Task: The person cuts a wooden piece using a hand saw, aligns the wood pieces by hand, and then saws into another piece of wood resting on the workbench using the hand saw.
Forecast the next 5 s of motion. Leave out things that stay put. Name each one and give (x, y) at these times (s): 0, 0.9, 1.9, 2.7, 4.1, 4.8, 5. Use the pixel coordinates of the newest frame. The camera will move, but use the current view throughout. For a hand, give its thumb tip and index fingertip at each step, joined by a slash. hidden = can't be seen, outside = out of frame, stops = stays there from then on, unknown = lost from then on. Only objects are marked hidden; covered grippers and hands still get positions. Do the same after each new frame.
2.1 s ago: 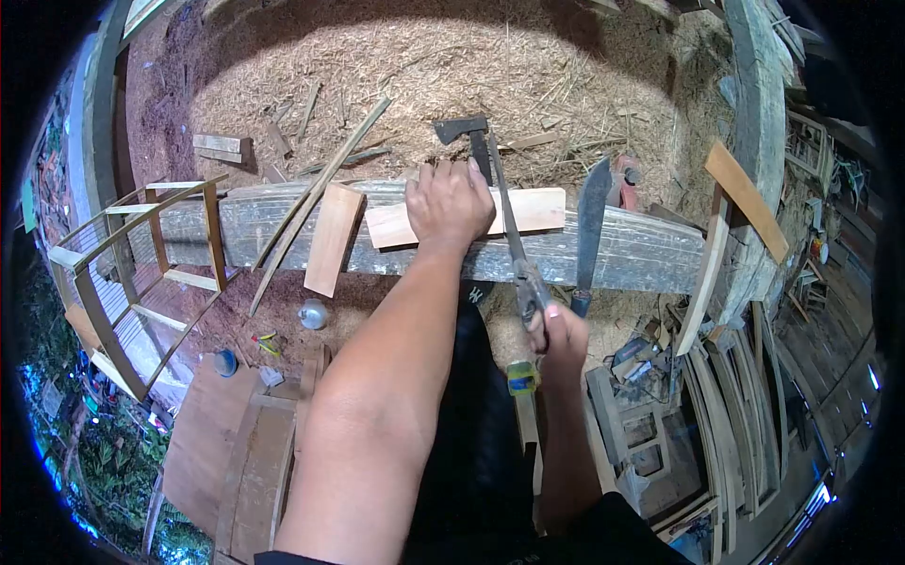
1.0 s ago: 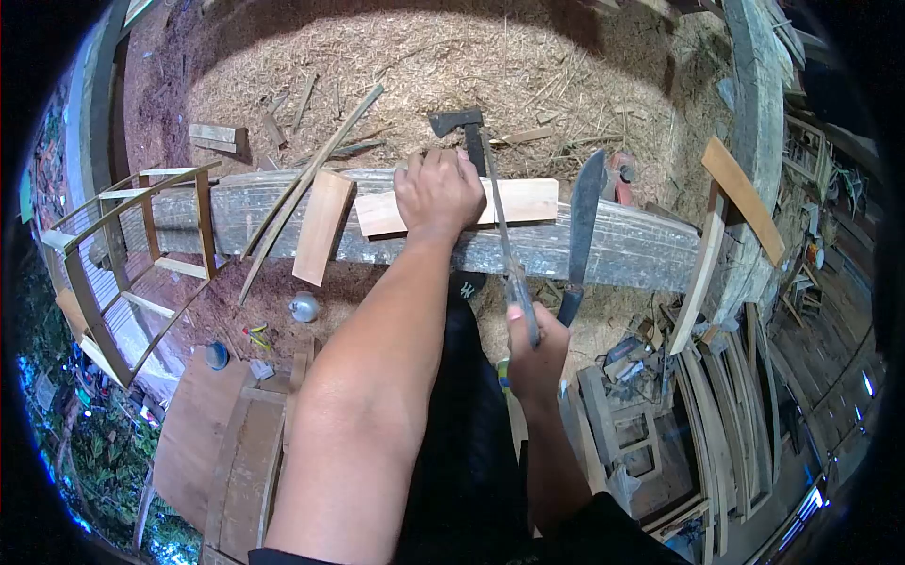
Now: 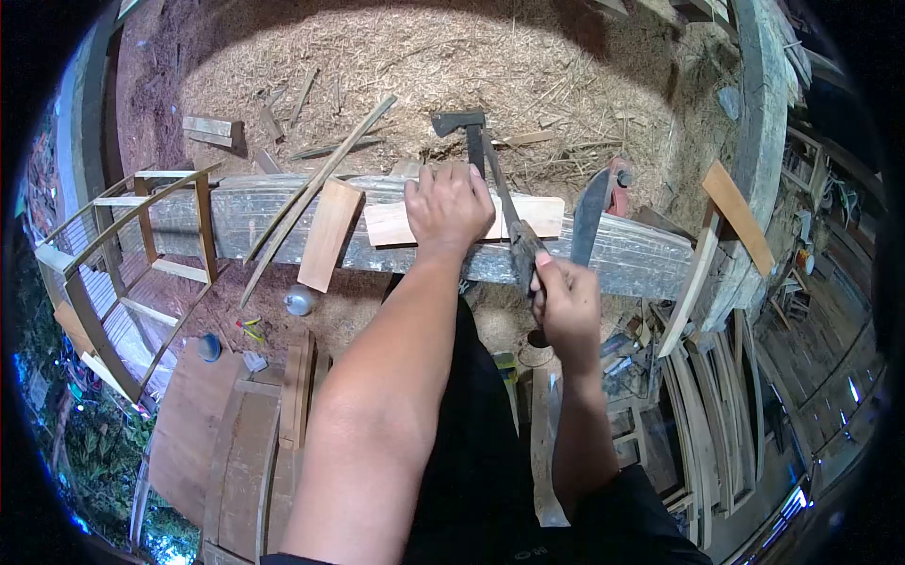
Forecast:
hand saw: (515, 223) (514, 238) (469, 278) (524, 287) (515, 245) stops
right hand: (538, 259)/(533, 291) (521, 279)/(515, 302) (497, 332)/(498, 362) (531, 345)/(536, 350) (519, 291)/(534, 255) (524, 280)/(514, 262) (520, 287)/(510, 272)

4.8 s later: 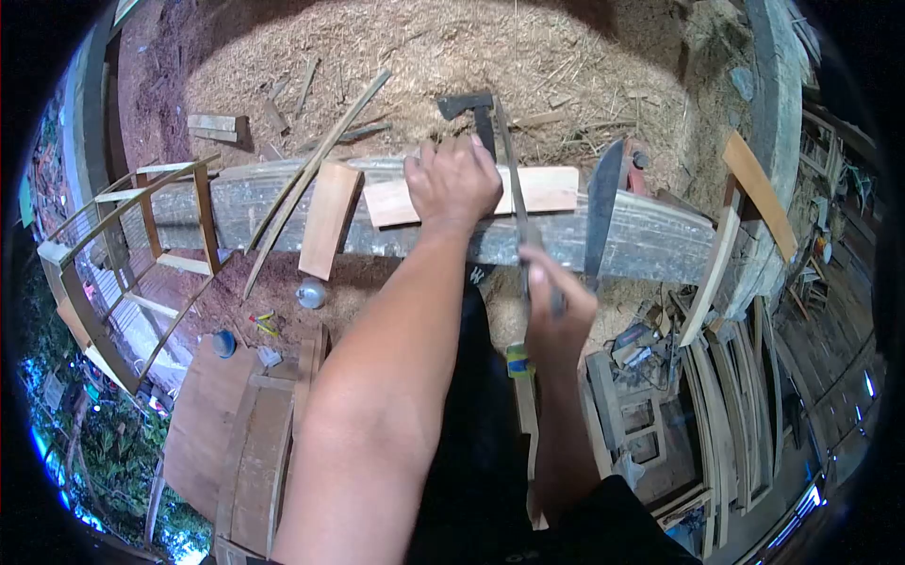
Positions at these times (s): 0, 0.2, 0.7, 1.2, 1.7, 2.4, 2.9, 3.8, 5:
hand saw: (522, 219) (522, 212) (527, 198) (547, 284) (549, 278) (523, 246) (529, 232) (527, 203) (521, 235)
right hand: (534, 258)/(523, 238) (530, 264)/(519, 249) (554, 241)/(567, 209) (569, 362)/(550, 387) (571, 371)/(556, 400) (542, 305)/(534, 336) (562, 278)/(553, 326) (548, 237)/(535, 277) (534, 304)/(526, 330)

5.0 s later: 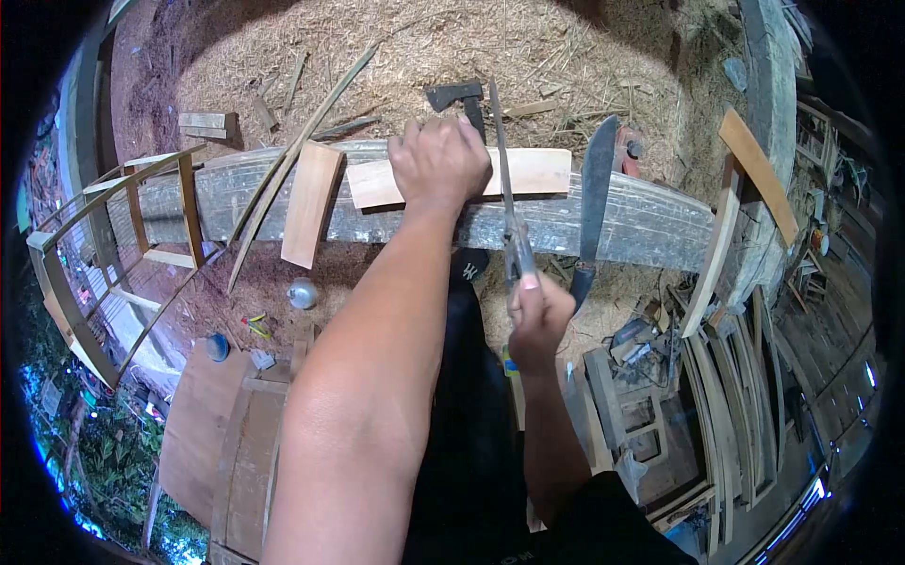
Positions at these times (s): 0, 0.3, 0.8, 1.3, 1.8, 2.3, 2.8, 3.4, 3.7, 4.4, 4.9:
hand saw: (511, 212) (512, 223) (510, 208) (512, 205) (514, 236) (512, 256) (512, 186) (518, 231) (519, 209) (517, 249) (510, 190)
right hand: (528, 285)/(519, 316) (534, 297)/(520, 318) (533, 265)/(515, 295) (540, 264)/(513, 292) (541, 310)/(525, 344) (541, 329)/(525, 362) (546, 238)/(538, 285) (545, 292)/(529, 326) (547, 266)/(540, 305) (545, 324)/(536, 356) (538, 250)/(529, 287)

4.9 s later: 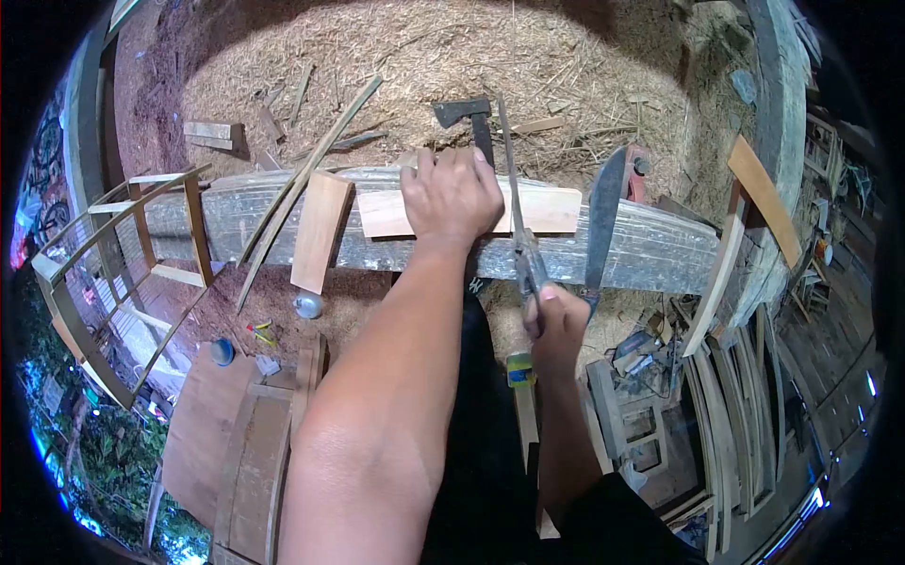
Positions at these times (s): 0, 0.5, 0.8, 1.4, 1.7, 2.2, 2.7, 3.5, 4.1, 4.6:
hand saw: (519, 227) (521, 263) (518, 296) (518, 240) (513, 278) (517, 234) (520, 253) (525, 218) (533, 262) (535, 268)
right hand: (544, 289)/(535, 323) (544, 329)/(530, 358) (536, 362)/(522, 382) (541, 316)/(514, 335) (523, 364)/(515, 367) (543, 305)/(509, 313) (542, 336)/(515, 337) (544, 274)/(540, 305) (557, 326)/(544, 358) (559, 341)/(549, 379)

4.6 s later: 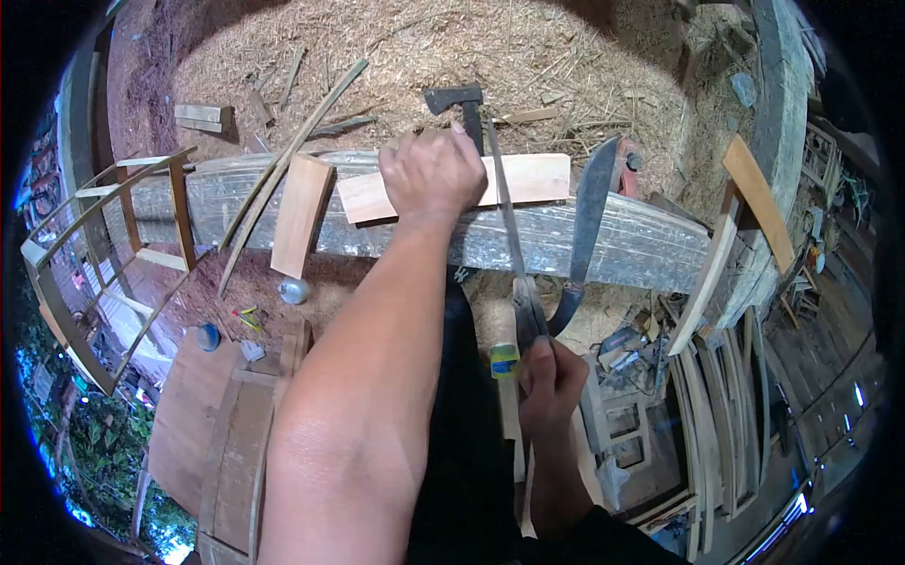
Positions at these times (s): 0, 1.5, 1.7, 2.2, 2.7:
hand saw: (516, 258) (503, 189) (503, 188) (495, 171) (520, 267)
right hand: (538, 335)/(527, 373) (532, 244)/(512, 286) (540, 242)/(514, 287) (522, 227)/(508, 270) (553, 354)/(535, 385)

